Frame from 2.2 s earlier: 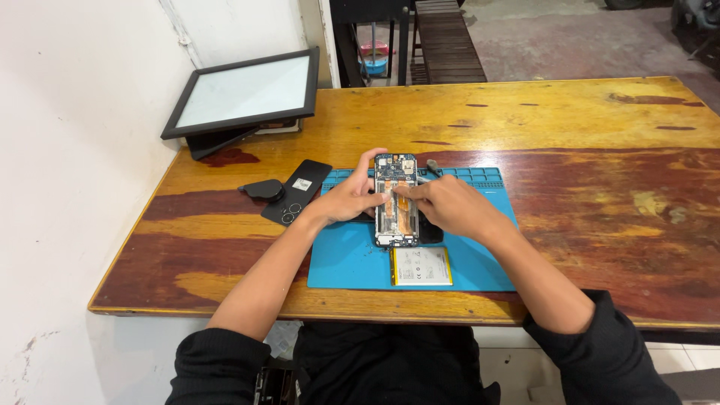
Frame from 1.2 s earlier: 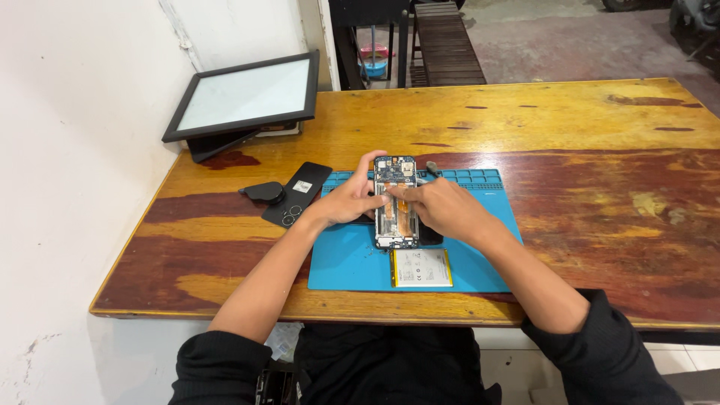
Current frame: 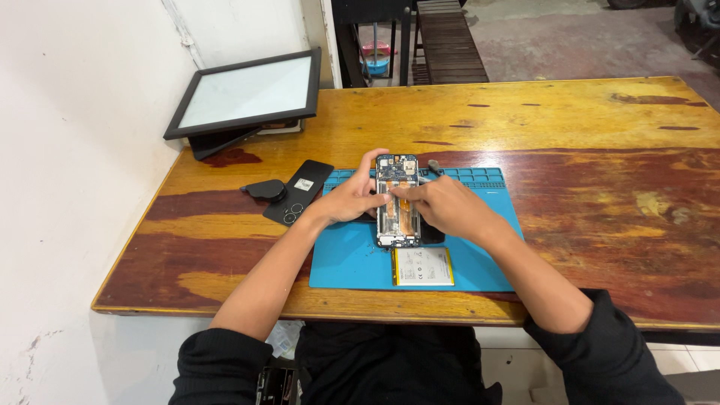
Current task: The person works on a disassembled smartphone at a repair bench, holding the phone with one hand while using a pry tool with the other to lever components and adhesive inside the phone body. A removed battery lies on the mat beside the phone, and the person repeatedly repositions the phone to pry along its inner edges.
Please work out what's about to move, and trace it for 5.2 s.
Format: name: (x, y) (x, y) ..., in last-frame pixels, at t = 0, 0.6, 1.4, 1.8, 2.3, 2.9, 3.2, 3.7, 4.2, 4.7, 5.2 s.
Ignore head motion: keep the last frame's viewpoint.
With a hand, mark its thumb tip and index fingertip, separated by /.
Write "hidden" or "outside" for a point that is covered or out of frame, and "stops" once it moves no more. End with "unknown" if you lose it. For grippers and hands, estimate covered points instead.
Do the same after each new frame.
opened smartphone with exposed circuit board: (397, 200) (398, 200) (398, 200) (399, 201) (398, 200) (387, 176) (387, 171) (392, 170) (407, 175) stops
thin metal pry tool: hidden hidden hidden hidden hidden (415, 177) (417, 175) (420, 158) (437, 159) stops
left hand: (389, 197)/(387, 151) (389, 198)/(388, 152) (390, 199)/(388, 152) (390, 198)/(388, 153) (390, 197)/(388, 152) (376, 173)/(361, 130) (376, 169)/(359, 126) (384, 168)/(360, 131) (390, 193)/(392, 179) (395, 194)/(395, 183) (400, 191)/(402, 186)
right hand: (416, 201)/(393, 191) (415, 200)/(393, 189) (416, 200)/(393, 184) (418, 201)/(394, 189) (416, 200)/(394, 188) (403, 181)/(414, 165) (408, 176)/(408, 168) (419, 167)/(415, 165) (431, 164)/(424, 162) stops

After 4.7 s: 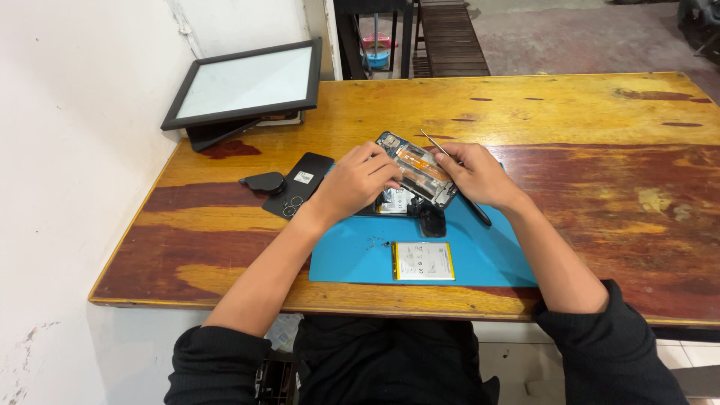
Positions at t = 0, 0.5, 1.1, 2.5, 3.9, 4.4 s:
opened smartphone with exposed circuit board: (413, 169) (410, 166) (399, 163) (397, 171) (398, 169) (413, 180)
left hand: (397, 187)/(397, 175) (402, 184)/(404, 178) (403, 193)/(411, 188) (407, 197)/(407, 197) (406, 199)/(403, 200) (414, 211)/(411, 213)
right hand: (436, 156)/(428, 157) (437, 154)/(427, 155) (427, 155)/(420, 157) (421, 165)/(418, 165) (417, 163)/(425, 179) (416, 159)/(426, 169)

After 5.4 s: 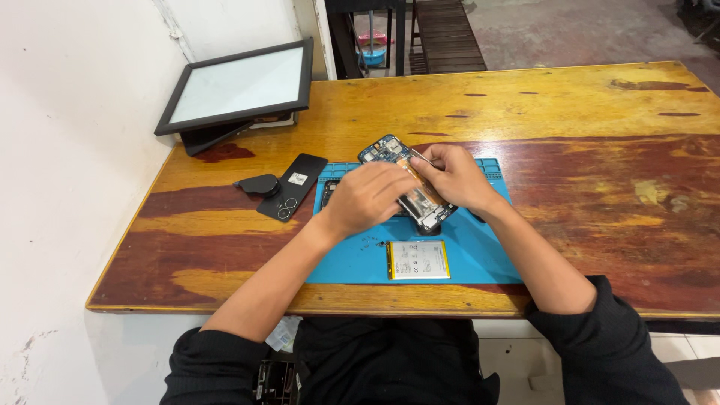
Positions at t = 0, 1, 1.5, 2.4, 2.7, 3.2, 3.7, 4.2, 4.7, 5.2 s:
opened smartphone with exposed circuit board: (406, 182) (395, 177) (393, 175) (397, 177) (397, 176) (388, 172) (393, 173) (388, 168) (393, 171) (381, 163)
thin metal pry tool: (422, 158) (416, 160) (414, 159) (416, 157) (415, 157) (412, 156) (414, 157) (414, 154) (415, 153) (411, 148)
left hand: (404, 196)/(412, 186) (393, 190)/(387, 190) (384, 191)/(384, 183) (384, 189)/(397, 180) (391, 187)/(399, 182) (382, 179)/(391, 174) (385, 181)/(394, 179) (387, 174)/(389, 173) (389, 182)/(393, 173) (386, 174)/(384, 167)
right hand: (413, 160)/(417, 173) (395, 191)/(405, 169) (393, 183)/(402, 168) (400, 186)/(402, 172) (407, 198)/(400, 172) (396, 183)/(399, 176) (404, 194)/(397, 171) (398, 179)/(398, 172) (405, 195)/(401, 173) (399, 179)/(394, 163)

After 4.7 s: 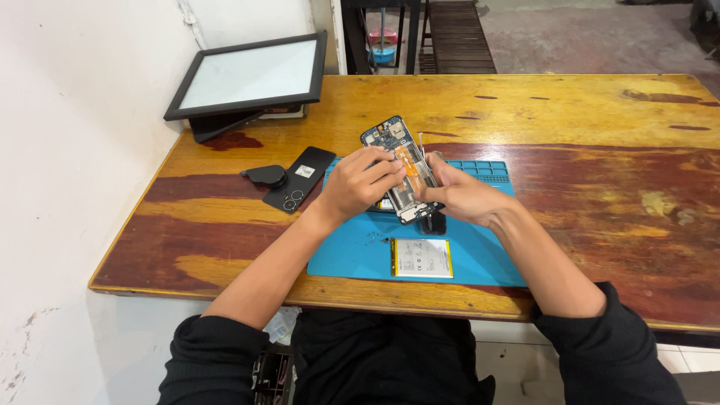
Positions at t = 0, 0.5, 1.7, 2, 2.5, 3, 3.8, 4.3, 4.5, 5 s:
opened smartphone with exposed circuit board: (402, 169) (390, 160) (391, 162) (394, 165) (389, 157) stops
thin metal pry tool: (424, 153) (420, 147) (426, 157) (424, 153) (422, 150) (430, 153) (423, 152) (428, 153) (426, 152) (482, 127)
left hand: (397, 180)/(402, 171) (395, 171)/(393, 165) (393, 176)/(389, 182) (394, 179)/(391, 183) (389, 174)/(388, 177) (396, 178)/(390, 183) (391, 176)/(388, 180) (397, 178)/(394, 182) (396, 179)/(394, 180) (388, 175)/(390, 177)
right hand: (412, 193)/(408, 172) (406, 177)/(402, 161) (403, 171)/(399, 164) (404, 175)/(406, 167) (403, 181)/(403, 167) (403, 171)/(401, 165) (405, 179)/(402, 166) (403, 170)/(398, 166) (406, 177)/(405, 166) (451, 134)/(458, 147)

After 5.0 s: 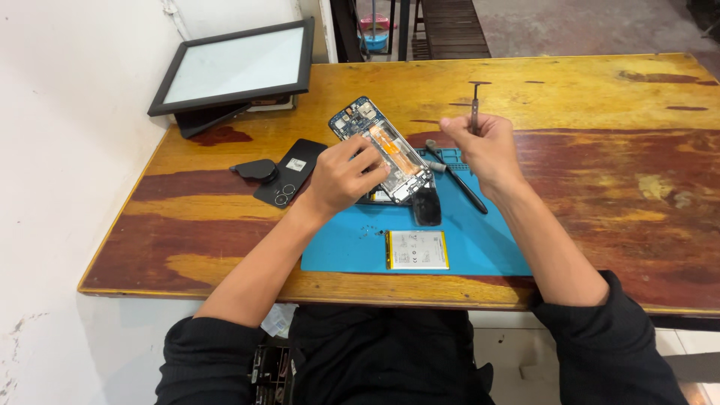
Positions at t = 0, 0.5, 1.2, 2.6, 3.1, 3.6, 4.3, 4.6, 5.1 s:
opened smartphone with exposed circuit board: (381, 150) (380, 151) (385, 159) (395, 149) (401, 132) (406, 146) (408, 145) (411, 148) (412, 152)
thin metal pry tool: (475, 114) (418, 146) (421, 147) (424, 132) (432, 127) stops
left hand: (380, 166)/(381, 169) (381, 167)/(375, 172) (385, 175)/(381, 178) (388, 171)/(383, 174) (379, 135)/(377, 128) (391, 154)/(396, 139) (392, 154)/(397, 139) (396, 157)/(401, 142) (396, 160)/(402, 145)
right hand: (444, 122)/(451, 136) (408, 155)/(411, 161) (408, 153)/(416, 172) (405, 171)/(401, 153) (405, 161)/(407, 138) (402, 159)/(411, 142) (402, 151)/(409, 135) (403, 146)/(406, 141) (405, 148)/(407, 143)

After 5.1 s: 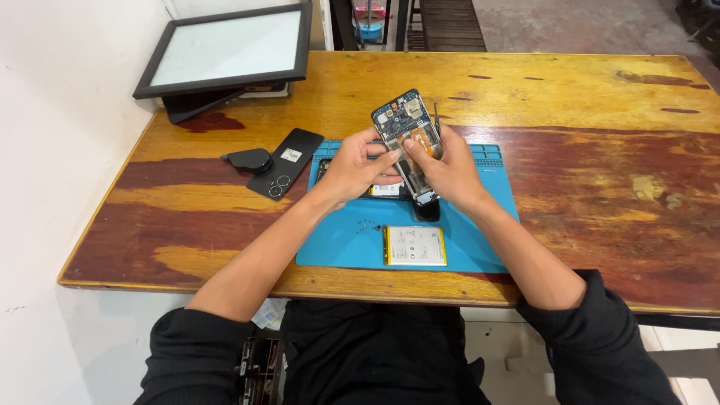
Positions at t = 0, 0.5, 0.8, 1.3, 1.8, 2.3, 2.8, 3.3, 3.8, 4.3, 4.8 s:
left hand: (396, 153)/(403, 138) (395, 153)/(402, 137) (400, 158)/(405, 140) (397, 158)/(404, 142) (402, 148)/(404, 150) (393, 138)/(401, 147) (400, 156)/(400, 146) stops
right hand: (406, 141)/(408, 136) (407, 145)/(408, 136) (406, 142)/(407, 144) (406, 144)/(405, 140) (402, 154)/(409, 150) (400, 151)/(403, 147) (402, 148)/(408, 158) (403, 150)/(401, 151) (409, 156)/(404, 146) (415, 156)/(406, 151) (415, 154)/(408, 154)

